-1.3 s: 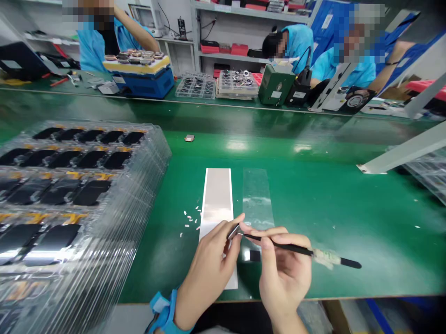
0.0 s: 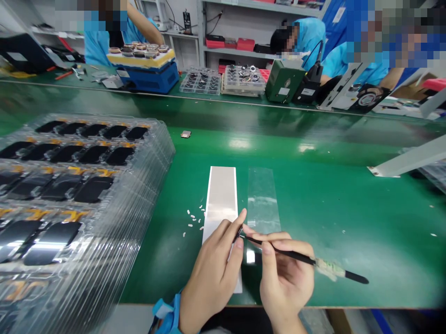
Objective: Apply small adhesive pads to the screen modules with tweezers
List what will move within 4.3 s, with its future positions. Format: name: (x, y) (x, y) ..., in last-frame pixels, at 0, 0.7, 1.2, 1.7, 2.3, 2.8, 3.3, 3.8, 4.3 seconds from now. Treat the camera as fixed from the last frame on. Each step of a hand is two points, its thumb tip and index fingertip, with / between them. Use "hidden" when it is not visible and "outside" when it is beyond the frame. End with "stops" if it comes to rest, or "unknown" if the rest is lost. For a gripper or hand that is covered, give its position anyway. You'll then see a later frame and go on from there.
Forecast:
black tweezers with taped handle: (305, 258) (302, 253) (304, 259) (304, 261) (307, 260) (261, 139) (260, 132) (279, 163) (236, 278)
small black screen module: (238, 233) (237, 234) (237, 233) (237, 233) (237, 234) (226, 144) (240, 139) (224, 138) (224, 138)
small black screen module: hidden hidden hidden hidden hidden outside outside outside (196, 246)
left hand: (239, 237)/(248, 210) (238, 238)/(248, 211) (238, 237)/(247, 209) (240, 238)/(247, 210) (239, 237)/(245, 210) (205, 250)/(193, 200) outside outside (206, 246)/(211, 256)
right hand: (266, 243)/(275, 247) (267, 240)/(275, 245) (266, 244)/(275, 248) (267, 243)/(274, 249) (274, 242)/(279, 245) (236, 153)/(245, 160) (251, 142)/(261, 144) (266, 171)/(275, 175) (218, 257)/(215, 253)

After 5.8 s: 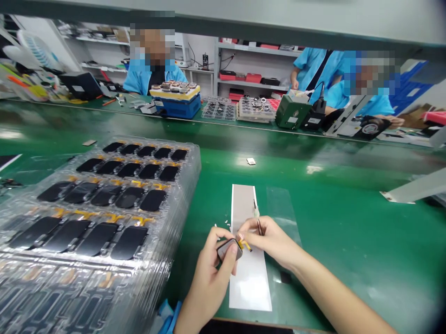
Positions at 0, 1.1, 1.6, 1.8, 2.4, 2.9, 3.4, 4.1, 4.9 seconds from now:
black tweezers with taped handle: (258, 221) (269, 232) (266, 229) (283, 213) (287, 221) (287, 221) (322, 252) (315, 257) (312, 256)
small black screen module: (229, 250) (234, 247) (235, 250) (240, 249) (262, 265) (263, 264) (251, 250) stops
left hand: (234, 242)/(233, 244) (235, 242)/(235, 247) (241, 245)/(236, 245) (242, 247)/(242, 250) (262, 267)/(267, 252) (261, 265)/(268, 253) (254, 242)/(254, 245) (253, 244)/(258, 248) (256, 245)/(251, 249)
right hand: (234, 232)/(239, 243) (244, 242)/(246, 249) (245, 235)/(248, 244) (276, 210)/(271, 227) (268, 225)/(271, 225) (267, 226)/(272, 227) (291, 245)/(300, 247) (280, 250)/(290, 252) (277, 250)/(285, 250)

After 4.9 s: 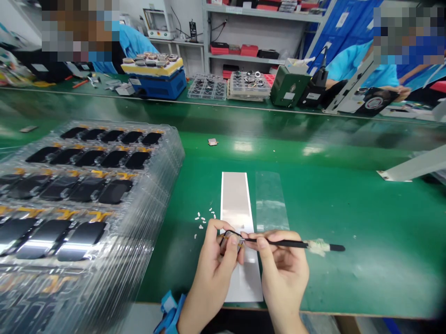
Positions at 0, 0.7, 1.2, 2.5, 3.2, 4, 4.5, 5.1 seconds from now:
black tweezers with taped handle: (294, 244) (322, 260) (321, 260) (345, 283) (323, 272) (320, 281) (318, 280) (322, 285)
small black screen module: (232, 241) (268, 265) (265, 261) (247, 246) (248, 238) (249, 241) stops
left hand: (235, 234)/(232, 237) (270, 267)/(274, 272) (271, 263)/(272, 267) (254, 248)/(267, 230) (250, 244)/(258, 214) (250, 243)/(260, 214) (250, 246)/(259, 214) (250, 247)/(261, 215)
right hand: (257, 238)/(266, 238) (292, 258)/(295, 257) (291, 257)/(296, 258) (287, 258)/(301, 266) (273, 251)/(284, 255) (273, 256)/(286, 261) (270, 256)/(280, 261) (270, 259)/(281, 263)

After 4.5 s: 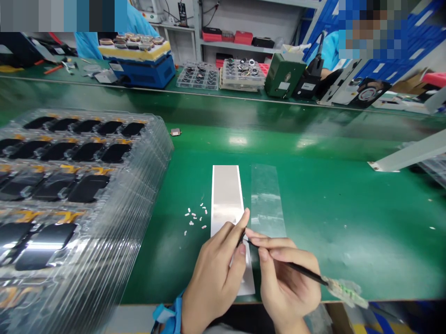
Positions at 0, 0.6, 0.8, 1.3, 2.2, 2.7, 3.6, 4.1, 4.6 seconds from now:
black tweezers with taped handle: (310, 275) (313, 280) (334, 274) (331, 310) (290, 225) (210, 161) (254, 123) (224, 269) (208, 270)
small black screen module: (242, 238) (242, 239) (240, 239) (238, 248) (224, 235) (198, 195) (210, 130) stops
small black screen module: hidden hidden hidden hidden outside outside outside (194, 245) (191, 242)
left hand: (241, 241)/(251, 208) (241, 242)/(253, 209) (242, 242)/(248, 209) (238, 248)/(250, 214) (222, 231)/(222, 196) (194, 184)/(172, 147) outside (201, 238)/(208, 245) (195, 234)/(203, 235)
right hand: (262, 251)/(271, 256) (262, 254)/(272, 259) (278, 246)/(285, 249) (273, 275)/(271, 279) (255, 226)/(243, 224) (193, 184)/(210, 190) (248, 130)/(250, 140) (209, 242)/(204, 240) (207, 234)/(198, 229)

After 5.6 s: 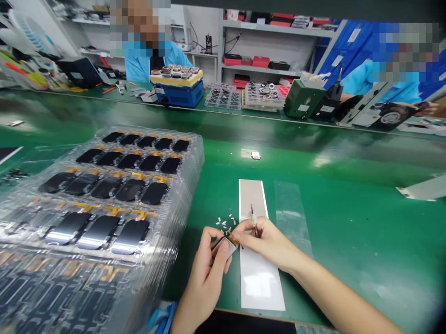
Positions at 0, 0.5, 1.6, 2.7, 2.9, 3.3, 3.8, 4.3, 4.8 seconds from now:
black tweezers with taped handle: (254, 223) (256, 223) (300, 225) (325, 254) (323, 255) (316, 254) (315, 256) (315, 255) (325, 259)
small black screen module: (225, 247) (227, 247) (261, 263) (249, 248) stops
small gray adhesive pad: hidden hidden hidden (262, 242) (261, 244) (257, 248) (254, 249) (255, 250) hidden
left hand: (226, 239)/(224, 248) (228, 239)/(227, 246) (262, 265)/(270, 258) (256, 243)/(251, 243) (254, 244)/(247, 242) (247, 240)/(251, 245) (242, 239)/(251, 245) (246, 240)/(251, 249) (253, 237)/(247, 247)
right hand: (230, 234)/(234, 245) (231, 239)/(237, 248) (284, 226)/(280, 230) (294, 246)/(302, 247) (293, 247)/(300, 248) (288, 247)/(295, 250) (286, 249)/(292, 250) (285, 247)/(293, 251) (298, 251)/(305, 252)

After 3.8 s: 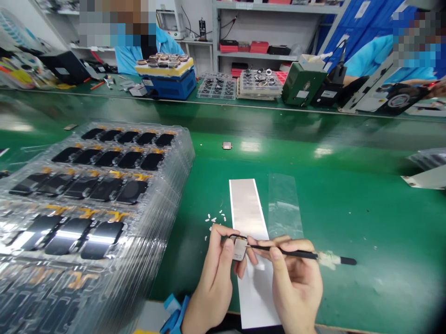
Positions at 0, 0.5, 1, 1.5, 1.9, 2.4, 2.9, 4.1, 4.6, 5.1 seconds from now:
black tweezers with taped handle: (303, 254) (303, 254) (314, 258) (345, 277) (340, 277) (378, 291) (373, 307) (329, 279) (328, 277) (329, 280)
small black screen module: (237, 247) (237, 247) (234, 245) (277, 272) (277, 274) (273, 274) (257, 262) (255, 244) stops
left hand: (228, 237)/(238, 243) (231, 238)/(238, 247) (239, 235)/(234, 245) (280, 277)/(285, 283) (283, 277)/(285, 283) (282, 281)/(290, 281) (266, 263)/(282, 258) (255, 249)/(263, 215) stops
right hand: (273, 247)/(279, 249) (272, 246)/(279, 250) (286, 249)/(292, 250) (311, 272)/(311, 271) (308, 273)/(306, 275) (336, 277)/(349, 281) (310, 278)/(337, 289) (284, 256)/(298, 261) (285, 256)/(298, 261) (286, 258)/(300, 264)

